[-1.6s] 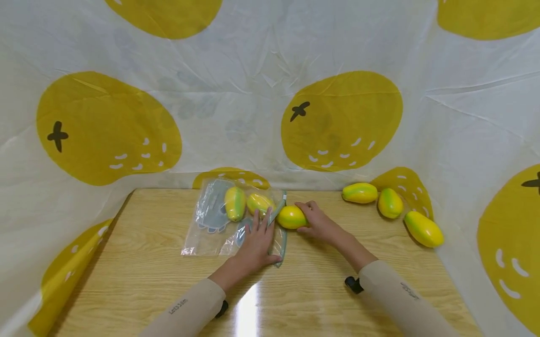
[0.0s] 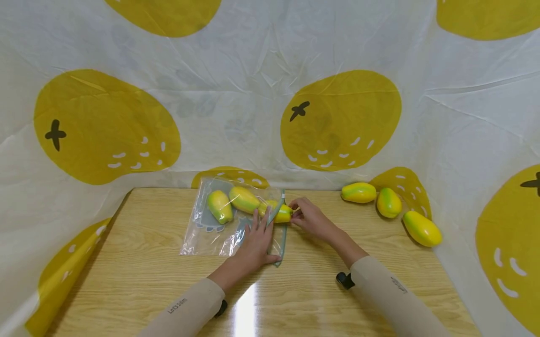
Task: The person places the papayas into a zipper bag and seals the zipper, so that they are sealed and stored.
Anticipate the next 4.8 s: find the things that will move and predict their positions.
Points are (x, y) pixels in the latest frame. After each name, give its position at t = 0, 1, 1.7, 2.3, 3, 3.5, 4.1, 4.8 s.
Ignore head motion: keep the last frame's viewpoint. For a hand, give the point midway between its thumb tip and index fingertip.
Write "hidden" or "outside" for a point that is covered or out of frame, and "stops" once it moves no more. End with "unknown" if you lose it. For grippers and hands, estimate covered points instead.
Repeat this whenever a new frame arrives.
yellow-green papaya: (276, 212) (265, 205) stops
yellow-green papaya: (422, 228) (422, 228) (422, 228) (422, 228) (418, 226) (417, 227) (412, 235) (403, 220)
right hand: (296, 215) (289, 211) (311, 209) (372, 207) (418, 215) (422, 223) (419, 234) (408, 220)

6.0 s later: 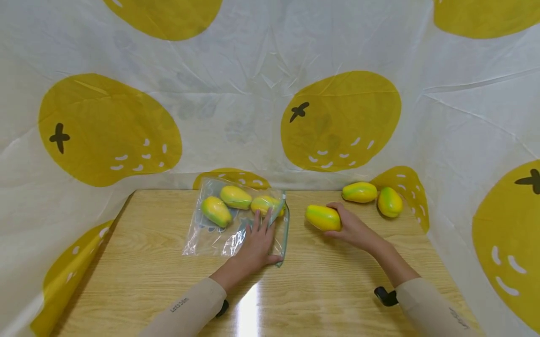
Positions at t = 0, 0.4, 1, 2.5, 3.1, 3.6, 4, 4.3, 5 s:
yellow-green papaya: (323, 218) (302, 226) (291, 226) (267, 221) stops
right hand: (333, 220) (311, 226) (298, 228) (287, 227) (287, 228) (311, 220) (348, 205) (365, 194) (363, 193)

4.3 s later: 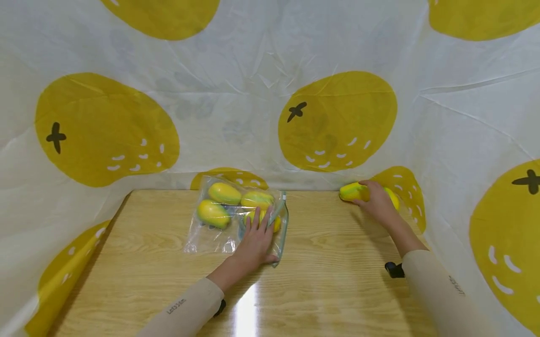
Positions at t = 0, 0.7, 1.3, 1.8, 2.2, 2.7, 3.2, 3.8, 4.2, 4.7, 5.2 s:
yellow-green papaya: (262, 220) (262, 220) (262, 220) (262, 220) (262, 220) (262, 220) (262, 220) (256, 217) (249, 215) (243, 213) (243, 213)
yellow-green papaya: (355, 192) (352, 191) (348, 195) (346, 198) (336, 204) (314, 219) (298, 232) (288, 235) (282, 230) (277, 229) (274, 232)
right hand: (363, 193) (360, 192) (356, 195) (355, 199) (344, 206) (323, 220) (306, 233) (296, 235) (290, 230) (290, 227) (286, 233)

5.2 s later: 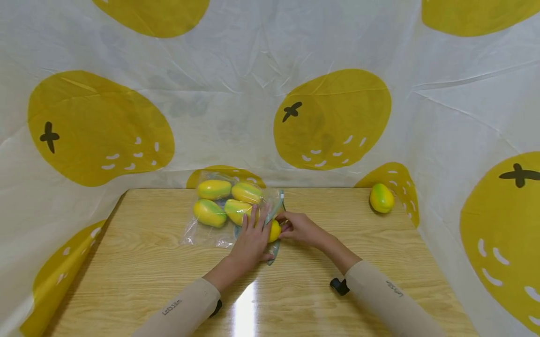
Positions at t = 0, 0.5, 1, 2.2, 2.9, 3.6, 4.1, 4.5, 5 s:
yellow-green papaya: (381, 198) (381, 198) (381, 198) (381, 197) (377, 199) (351, 207) (327, 214) (305, 228) (295, 230)
right hand: (281, 231) (279, 234) (303, 226) (394, 192) (384, 198) (361, 209) (337, 215) (315, 228) (303, 231)

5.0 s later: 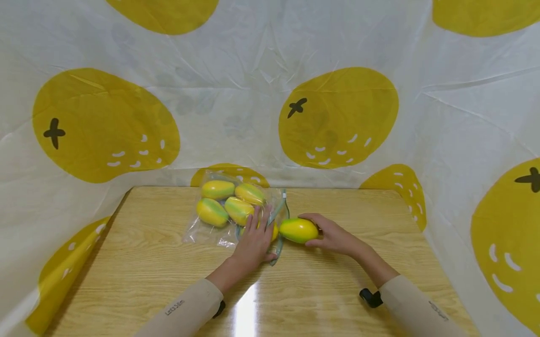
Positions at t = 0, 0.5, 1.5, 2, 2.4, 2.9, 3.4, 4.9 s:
yellow-green papaya: (270, 231) (250, 231) (240, 232) stops
yellow-green papaya: (299, 230) (294, 228) (288, 226) (285, 221) (280, 221) (278, 218) (276, 216) (272, 218)
right hand: (307, 232) (302, 229) (294, 225) (296, 219) (293, 217) (294, 214) (292, 212) (290, 208)

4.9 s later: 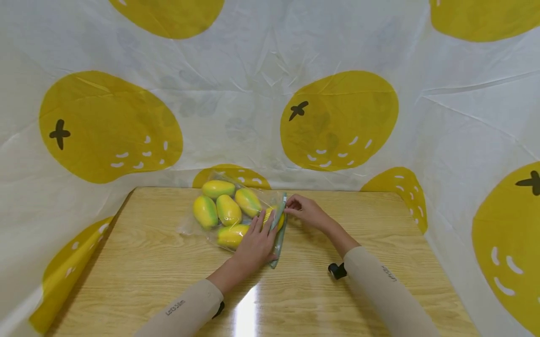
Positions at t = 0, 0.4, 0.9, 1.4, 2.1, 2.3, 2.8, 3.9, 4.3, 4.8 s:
left hand: (283, 243) (286, 242) (287, 242) (292, 241) (275, 214) (271, 203) (279, 183) (285, 182) stops
right hand: (290, 210) (294, 201) (292, 201) (292, 197) (292, 192) (291, 191) (288, 189) (286, 188) (287, 190) (289, 196)

